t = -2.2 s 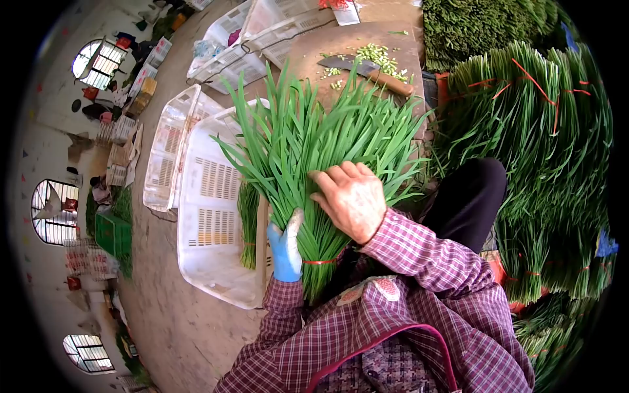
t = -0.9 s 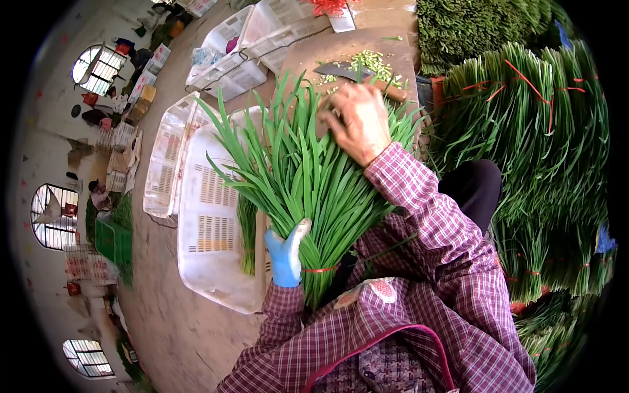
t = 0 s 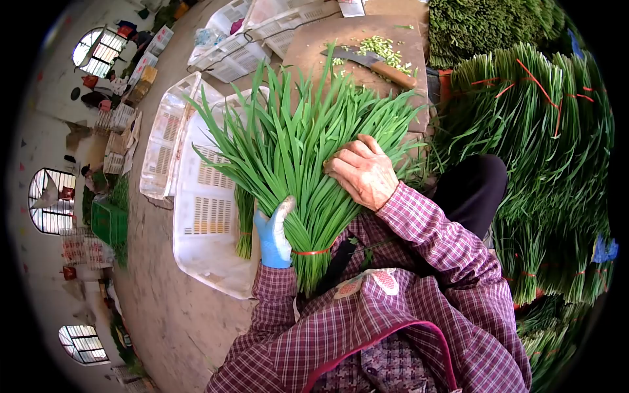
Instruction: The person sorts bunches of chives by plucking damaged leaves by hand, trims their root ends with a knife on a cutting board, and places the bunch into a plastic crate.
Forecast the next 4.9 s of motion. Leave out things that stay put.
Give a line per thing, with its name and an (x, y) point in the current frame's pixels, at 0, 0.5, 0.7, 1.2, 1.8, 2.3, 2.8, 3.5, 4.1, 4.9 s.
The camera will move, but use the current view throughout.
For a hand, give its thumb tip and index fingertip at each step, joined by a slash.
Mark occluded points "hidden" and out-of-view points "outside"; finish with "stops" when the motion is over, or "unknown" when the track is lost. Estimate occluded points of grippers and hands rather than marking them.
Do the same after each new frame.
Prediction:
chive bunch with red tie: (303, 172) (300, 167) (281, 157) (355, 127) (296, 133) (248, 116) (246, 116) (242, 123) (260, 138) (182, 151)
left hand: (285, 201)/(277, 187) (278, 199)/(273, 185) (246, 185)/(252, 174) (227, 123)/(247, 95) (253, 160)/(292, 129) (242, 141)/(253, 118) (260, 153)/(268, 139) (258, 165)/(273, 150) (251, 187)/(266, 172) (173, 167)/(180, 159)
right hand: (335, 174)/(335, 168) (328, 186)/(321, 176) (341, 210)/(349, 190) (378, 145)/(345, 152) (339, 138)/(311, 151) (324, 189)/(337, 180) (323, 193)/(340, 184) (312, 179)/(338, 166) (360, 78)/(360, 88) (234, 163)/(209, 134)

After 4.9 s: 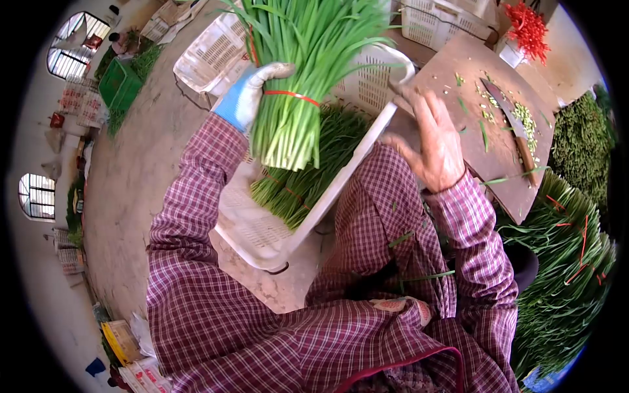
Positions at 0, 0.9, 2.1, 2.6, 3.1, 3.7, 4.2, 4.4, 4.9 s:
chive bunch with red tie: (300, 59) (274, 138) (298, 128) stops
chive bunch with long-tailed red tie: hidden hidden (482, 340) (482, 340) (482, 340) (483, 346) (471, 332) (476, 332) (463, 337)
left hand: (272, 71)/(287, 66) (261, 165)/(253, 154) (306, 119)/(292, 109) (355, 67)/(340, 55) (438, 182)/(450, 170) (437, 170)/(443, 155) (446, 168)/(462, 144) (460, 175)/(477, 148) (511, 212)/(521, 195)
right hand: (391, 138)/(398, 84) (352, 155)/(349, 132) (339, 148)/(345, 143) (473, 195)/(473, 186) (544, 310)/(547, 300) (473, 353)/(480, 359) (464, 351)/(479, 356) (465, 353)/(484, 355) (458, 352)/(455, 342)

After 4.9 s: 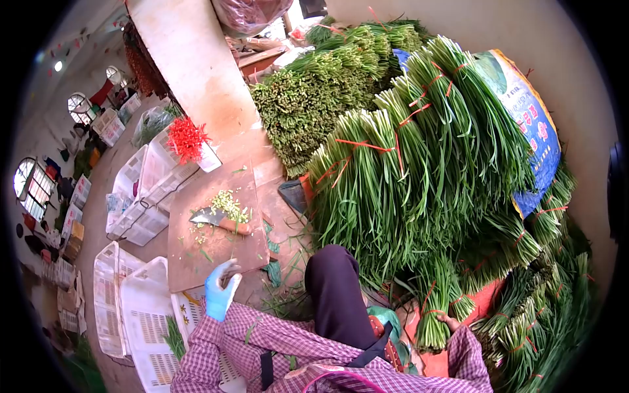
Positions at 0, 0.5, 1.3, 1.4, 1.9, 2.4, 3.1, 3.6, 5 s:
chive bunch with long-tailed red tie: (435, 300) (347, 233) (177, 259) (182, 262) (187, 270) (188, 271) (188, 277) (188, 279) (194, 280)
left hand: (239, 277)/(233, 260) (259, 314)/(263, 273) (176, 300)/(170, 282) (173, 301)/(169, 289) (174, 306)/(173, 294) (182, 309)/(176, 297) (183, 316)/(176, 303) (186, 316)/(178, 304) (189, 324)/(182, 311)
right hand: (437, 318)/(431, 314) (341, 326)/(353, 281) (178, 279)/(188, 256) (187, 280)/(192, 266) (202, 281)/(200, 272) (179, 281)/(174, 272) (184, 262)/(194, 256) (195, 282)/(203, 271) (176, 225)/(179, 210)

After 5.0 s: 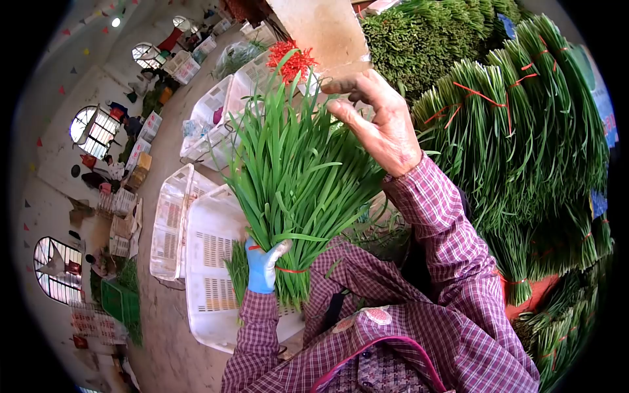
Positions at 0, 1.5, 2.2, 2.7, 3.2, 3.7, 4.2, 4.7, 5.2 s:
chive bunch with long-tailed red tie: (293, 196) (291, 194) (271, 195) (269, 189) (331, 173) (294, 185) (281, 225) (284, 233) (293, 248)
left hand: (282, 243)/(276, 228) (275, 239)/(273, 226) (250, 240)/(257, 232) (255, 210)/(258, 199) (276, 229)/(299, 213) (269, 205)/(276, 194) (255, 249)/(255, 237) (271, 266)/(265, 252) (280, 273)/(275, 261)
right hand: (332, 107)/(334, 93) (325, 87)/(329, 78) (328, 156)/(335, 144) (323, 226)/(333, 201) (354, 201)/(324, 202) (319, 208)/(321, 180) (312, 229)/(307, 222) (287, 289)/(276, 269) (323, 259)/(317, 241)

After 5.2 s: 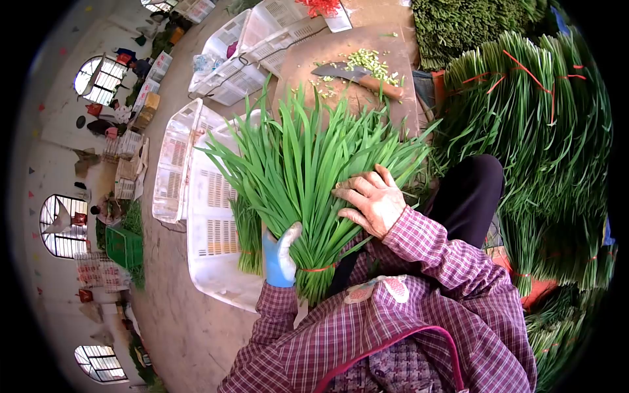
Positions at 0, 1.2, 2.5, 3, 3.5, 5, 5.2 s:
chive bunch with long-tailed red tie: (310, 196) (321, 205) (334, 207) (318, 194) (288, 194) (287, 81) (287, 81)
left hand: (292, 226)/(287, 210) (323, 240)/(312, 224) (321, 240)/(312, 225) (285, 232)/(277, 215) (260, 216)/(266, 200) (280, 144)/(308, 135) (280, 105)/(267, 85)
right hand: (343, 213)/(340, 191) (315, 114)/(311, 112) (340, 38)/(339, 44) (387, 83)/(388, 87) (349, 174)/(348, 151) (373, 87)/(378, 78) (373, 93)/(376, 79)

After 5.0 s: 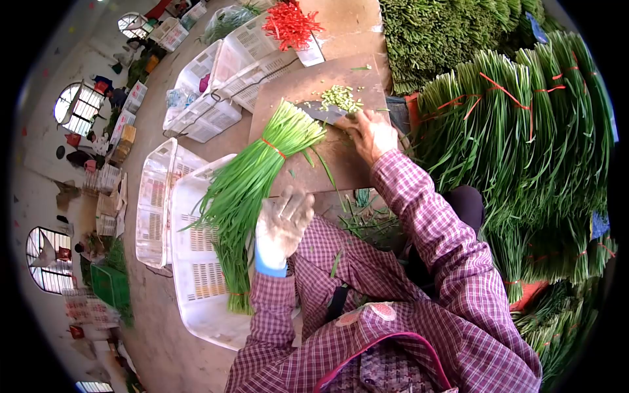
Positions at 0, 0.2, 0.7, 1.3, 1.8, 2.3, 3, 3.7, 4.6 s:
chive bunch with long-tailed red tie: (254, 167) (254, 167) (266, 150) (258, 153) (255, 154) (257, 154) (260, 155) (263, 150) (253, 177)
knife with wooden handle: (334, 117) (335, 116) (342, 88) (334, 128) (331, 136) (326, 131) (322, 131) (336, 106) (331, 114)
left hand: (259, 201)/(287, 188) (256, 171)/(240, 142) (310, 149)/(281, 106) (312, 143)/(287, 118) (312, 141)/(290, 117) (313, 144)/(292, 120) (313, 144)/(294, 119) (314, 145)/(288, 106) (241, 190)/(263, 166)
right hand: (349, 130)/(354, 120) (349, 134)/(352, 119) (359, 123)/(368, 105) (348, 159)/(357, 150) (342, 164)/(353, 156) (339, 151)/(347, 144) (331, 154)/(340, 148) (348, 119)/(348, 113) (262, 180)/(248, 170)

